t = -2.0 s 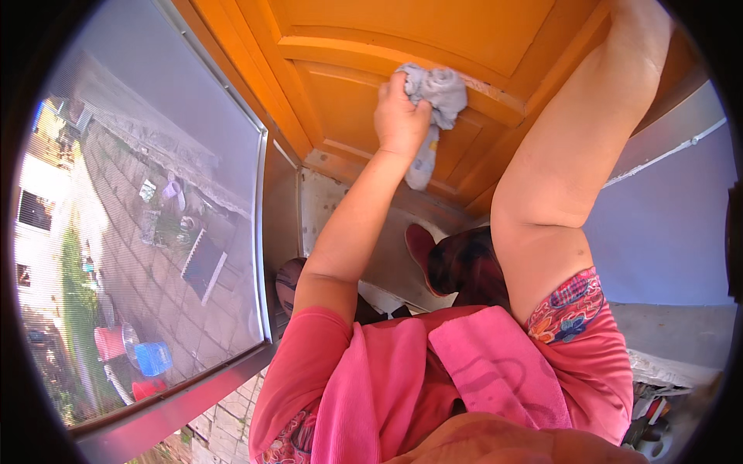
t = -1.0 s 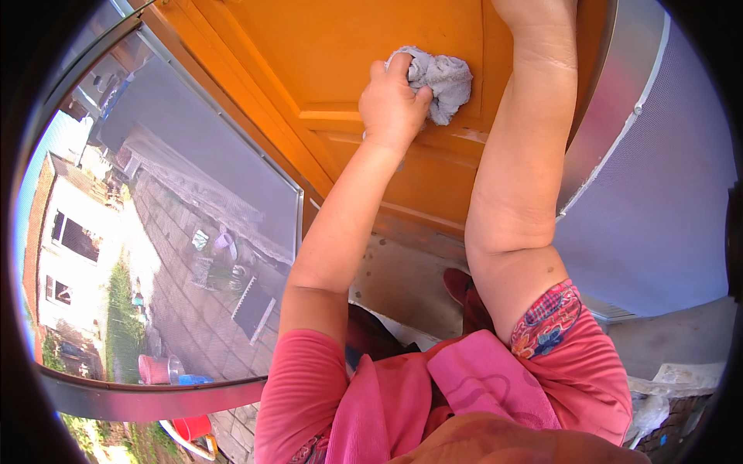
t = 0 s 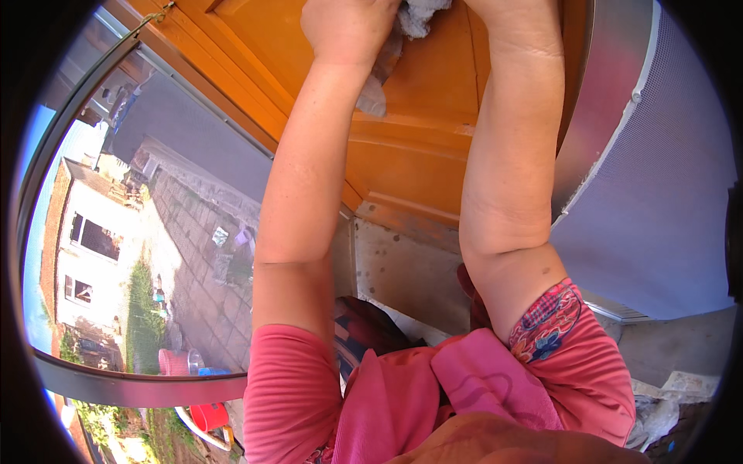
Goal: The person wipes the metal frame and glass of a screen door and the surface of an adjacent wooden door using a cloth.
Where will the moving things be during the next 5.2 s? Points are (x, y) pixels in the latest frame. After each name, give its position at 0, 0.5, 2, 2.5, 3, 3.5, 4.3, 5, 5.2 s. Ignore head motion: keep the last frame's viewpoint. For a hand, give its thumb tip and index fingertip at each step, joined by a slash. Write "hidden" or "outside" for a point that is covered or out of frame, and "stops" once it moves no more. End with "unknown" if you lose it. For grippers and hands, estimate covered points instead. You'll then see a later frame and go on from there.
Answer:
light grey cloth: (406, 23) (424, 87) (408, 115) (403, 137) (375, 63) (446, 72) (446, 87) (452, 54) (458, 54)
left hand: outside (410, 84)/(403, 55) (401, 106)/(384, 85) (393, 98)/(382, 79) outside outside outside outside outside

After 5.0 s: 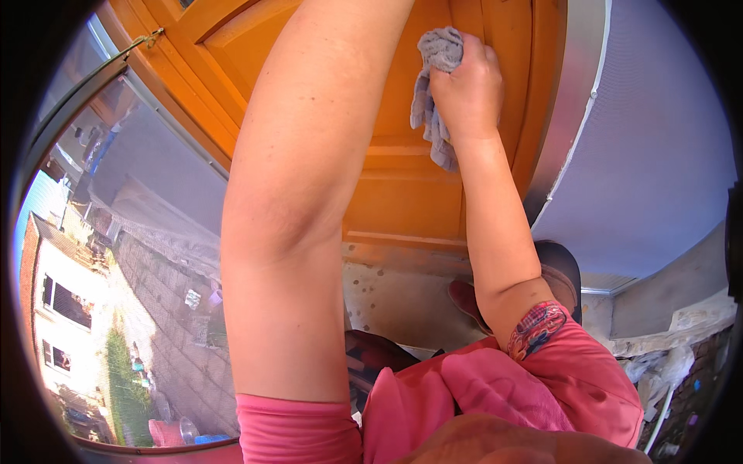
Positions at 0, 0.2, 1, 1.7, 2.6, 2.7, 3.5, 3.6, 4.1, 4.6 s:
light grey cloth: (434, 84) (438, 83) (444, 137) (441, 142) (440, 63) (443, 69) (456, 108) (467, 126) (446, 81) (447, 61)
right hand: (438, 60)/(454, 33) (444, 65)/(460, 40) (442, 119)/(435, 92) (438, 124)/(431, 103) (455, 31)/(473, 7) (456, 44)/(476, 21) (465, 86)/(483, 64) (470, 108)/(486, 87) (458, 60)/(476, 37) (452, 21)/outside

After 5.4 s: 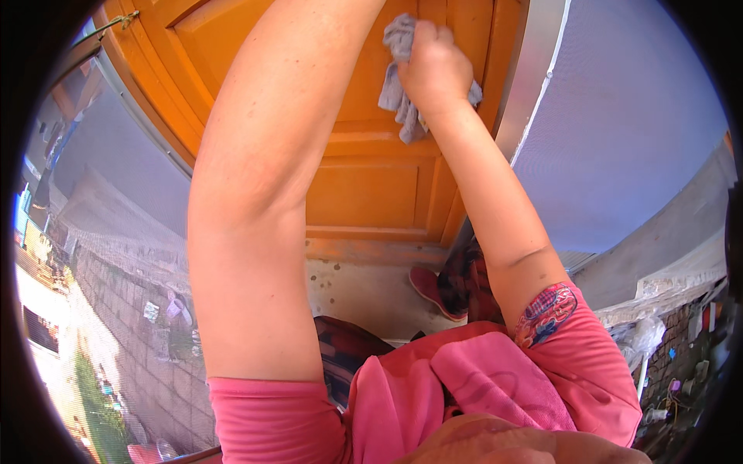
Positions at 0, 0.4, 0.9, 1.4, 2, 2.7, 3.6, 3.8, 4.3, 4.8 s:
light grey cloth: (402, 81) (391, 93) (431, 120) (421, 117) (411, 128) (381, 91) (392, 144) (383, 104) (389, 147) (412, 118)
left hand: outside outside outside outside outside outside outside outside outside (446, 44)/(419, 8)
right hand: (406, 64)/(416, 38) (389, 56)/(391, 30) (403, 83)/(392, 64) (395, 90)/(386, 71) (393, 101)/(387, 83) (386, 75)/(392, 48) (391, 130)/(385, 113) (386, 79)/(387, 56) (384, 127)/(383, 103) (416, 67)/(423, 57)

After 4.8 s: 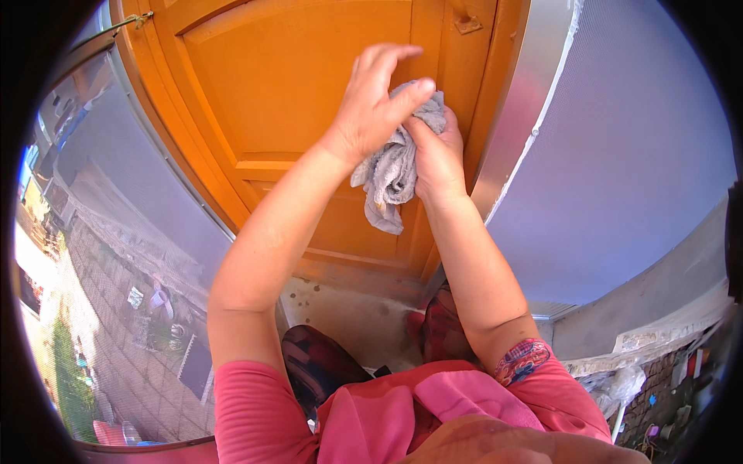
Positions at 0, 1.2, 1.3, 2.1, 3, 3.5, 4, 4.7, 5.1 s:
light grey cloth: (395, 160) (451, 116) (454, 105) (472, 76) (447, 153) (448, 128) (501, 40) (503, 34) (492, 51)
left hand: (432, 88)/(413, 46) (425, 152)/(453, 112) (429, 132)/(458, 92) (443, 87)/(465, 57) (422, 160)/(456, 136) (421, 147)/(452, 115) (463, 30)/(493, 6) (471, 18)/(472, 2) (455, 53)/(454, 41)
right hand: (404, 108)/(416, 97) (419, 233)/(424, 194) (419, 236)/(424, 198) (439, 235)/(444, 200) (442, 233)/(446, 202) (449, 235)/(452, 208) stops

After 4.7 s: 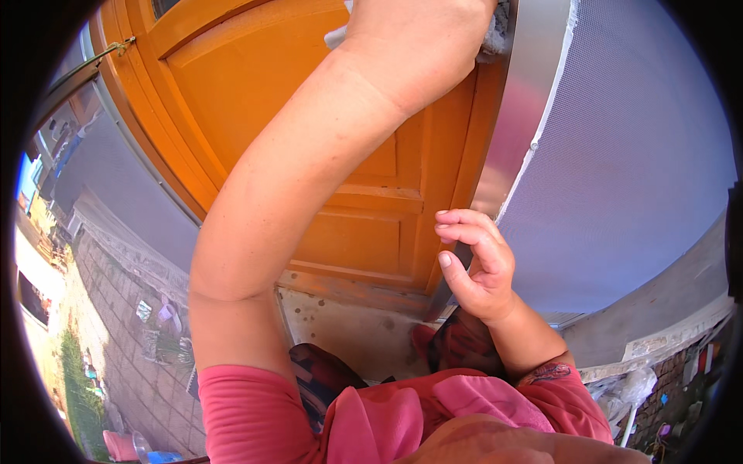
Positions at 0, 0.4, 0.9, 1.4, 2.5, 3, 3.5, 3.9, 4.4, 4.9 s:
light grey cloth: (492, 32) (483, 52) (488, 41) (483, 40) (419, 104) (377, 127) (393, 214) (369, 199) (300, 197) (373, 228)
left hand: (455, 17)/outside (441, 58)/(439, 44) (447, 38)/(443, 24) (446, 21)/(443, 9) (396, 132)/(415, 93) (354, 152)/(372, 115) (386, 220)/(384, 200) (376, 216)/(374, 199) (306, 206)/(292, 188) (369, 230)/(357, 212)
right hand: (441, 255)/(442, 233) (444, 257)/(444, 235) (444, 255)/(445, 234) (444, 254)/(444, 232) (444, 253)/(444, 232) (448, 251)/(447, 229) (455, 252)/(453, 228) (458, 253)/(458, 227) (467, 252)/(466, 226) (447, 251)/(444, 225)

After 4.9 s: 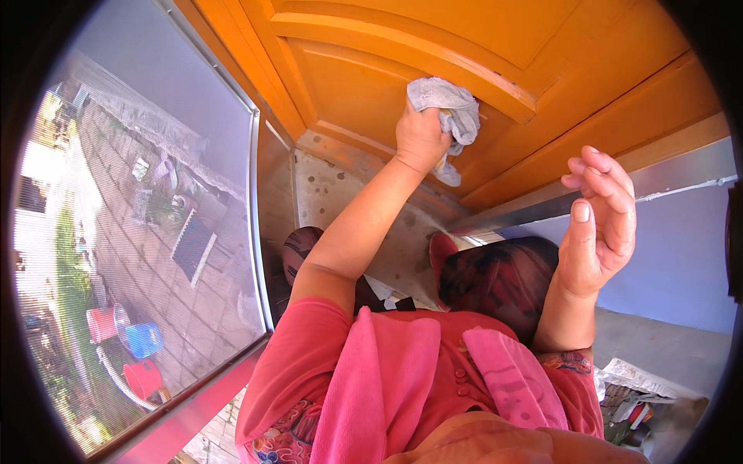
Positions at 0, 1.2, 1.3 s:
light grey cloth: (447, 114) (316, 62) (325, 63)
left hand: (440, 115)/(436, 89) (319, 54)/(301, 45) (325, 54)/(307, 45)

